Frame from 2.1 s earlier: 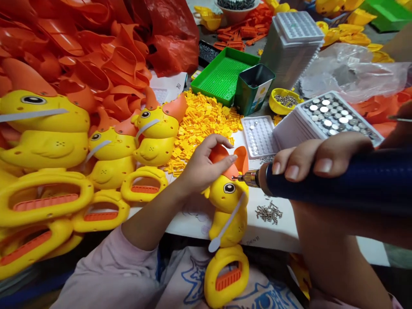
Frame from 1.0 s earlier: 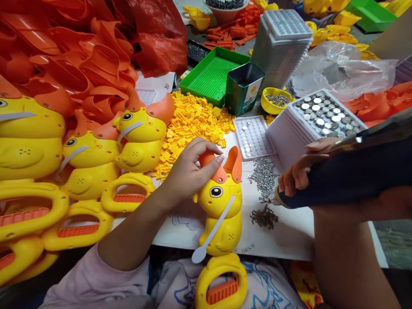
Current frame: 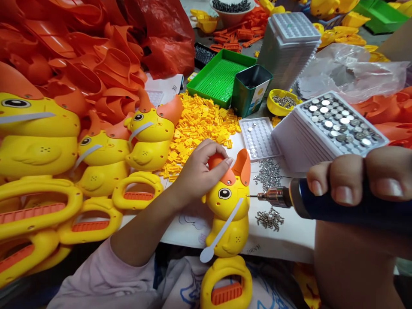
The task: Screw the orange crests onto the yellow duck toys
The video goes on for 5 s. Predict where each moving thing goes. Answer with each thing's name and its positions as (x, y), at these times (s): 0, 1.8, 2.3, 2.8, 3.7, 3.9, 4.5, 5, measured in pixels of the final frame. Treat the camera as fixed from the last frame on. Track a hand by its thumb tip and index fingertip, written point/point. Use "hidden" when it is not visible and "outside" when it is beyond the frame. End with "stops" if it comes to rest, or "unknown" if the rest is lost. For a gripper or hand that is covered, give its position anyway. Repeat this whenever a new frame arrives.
blue electric screwdriver: (348, 200) (340, 205) (328, 201) (342, 189) (348, 167) (350, 168) (344, 183) (347, 181)
left hand: (229, 160)/(226, 162) (229, 159)/(227, 163) (231, 159)/(229, 163) (234, 160)/(231, 163) (226, 155)/(223, 153) stops

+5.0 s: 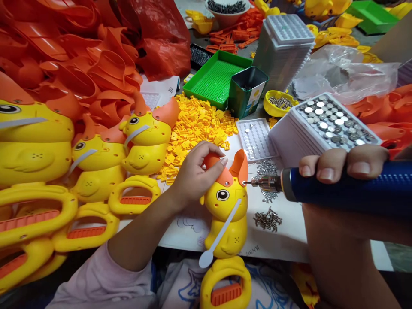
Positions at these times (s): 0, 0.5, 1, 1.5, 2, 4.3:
blue electric screwdriver: (341, 185) (347, 186) (346, 187) (346, 171) (368, 176) hidden
yellow duck toy with orange crest: (227, 230) (227, 230) (228, 231) (230, 231) (231, 233) (215, 233)
left hand: (224, 159)/(222, 159) (224, 159)/(222, 159) (224, 160)/(222, 161) (226, 162)/(225, 161) (239, 182)/(228, 180) (241, 193)/(240, 194)

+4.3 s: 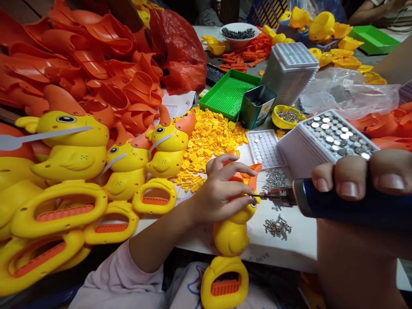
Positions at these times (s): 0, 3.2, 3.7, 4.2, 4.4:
blue electric screwdriver: hidden hidden (351, 187) (346, 182) (339, 176)
left hand: (254, 197)/(253, 198) (253, 200)/(240, 193) (254, 197)/(240, 192) (256, 199)/(235, 188) (229, 165)/(230, 148)

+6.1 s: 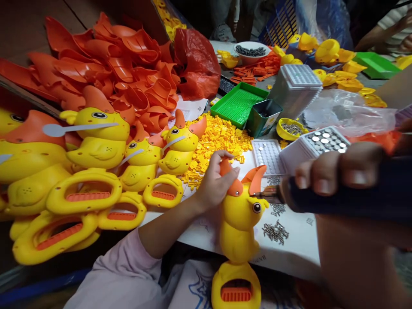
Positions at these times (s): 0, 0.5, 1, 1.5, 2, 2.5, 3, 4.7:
blue electric screwdriver: (344, 191) (381, 209) outside outside outside outside outside (379, 201)
yellow duck toy with orange crest: (238, 237) outside hidden hidden hidden hidden hidden hidden
yellow duck toy with orange crest: (174, 161) (174, 161) (174, 161) (176, 161) (240, 208) (240, 210) (239, 207) (247, 230)
left hand: (237, 168)/(231, 158) outside (211, 172)/(203, 161) (191, 165)/(175, 138) (245, 221)/(243, 198) (262, 239)/(254, 240) (278, 234)/(272, 240) (239, 169)/(236, 163)

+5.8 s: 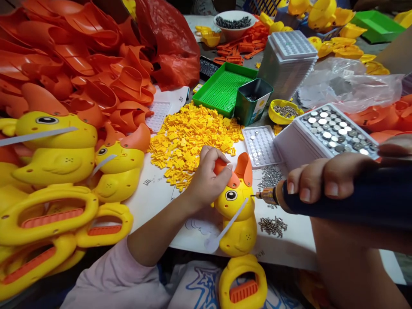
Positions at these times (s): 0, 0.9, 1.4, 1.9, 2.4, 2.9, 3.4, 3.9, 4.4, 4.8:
blue electric screwdriver: (344, 193) (363, 169) (373, 156) (368, 150) (367, 156) (367, 205) (357, 196) (352, 198) (346, 198) (351, 199)
yellow duck toy with orange crest: (238, 230) (233, 232) (234, 234) (233, 232) (233, 234) (239, 239) stops
left hand: (227, 167)/(225, 165) (229, 165)/(224, 163) (229, 166)/(228, 161) (230, 167)/(228, 160) (231, 168)/(230, 160) (241, 186)/(241, 169) (242, 184)/(242, 168) (239, 188)/(237, 181) stops

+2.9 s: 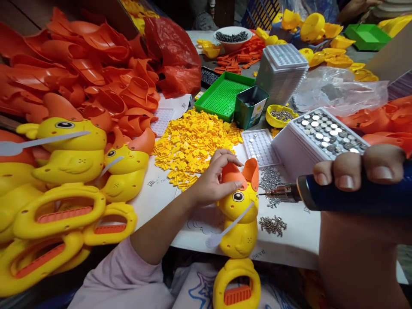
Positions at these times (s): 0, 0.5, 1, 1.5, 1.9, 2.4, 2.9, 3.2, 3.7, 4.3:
blue electric screwdriver: (351, 193) (336, 182) (333, 184) (328, 184) (332, 184) (328, 186) (340, 188) (354, 174) (340, 160) (339, 160)
yellow duck toy with orange crest: (239, 234) (238, 235) (238, 235) (238, 236) (238, 235) (240, 236) (240, 236) (230, 229) stops
left hand: (240, 185)/(240, 168) (242, 182)/(242, 167) (239, 187)/(237, 179) (241, 188)/(238, 179) (241, 187)/(239, 179) (234, 180)/(236, 165) (236, 177)/(235, 156) (227, 161)/(222, 154) (225, 159)/(220, 152) (224, 160)/(220, 151)

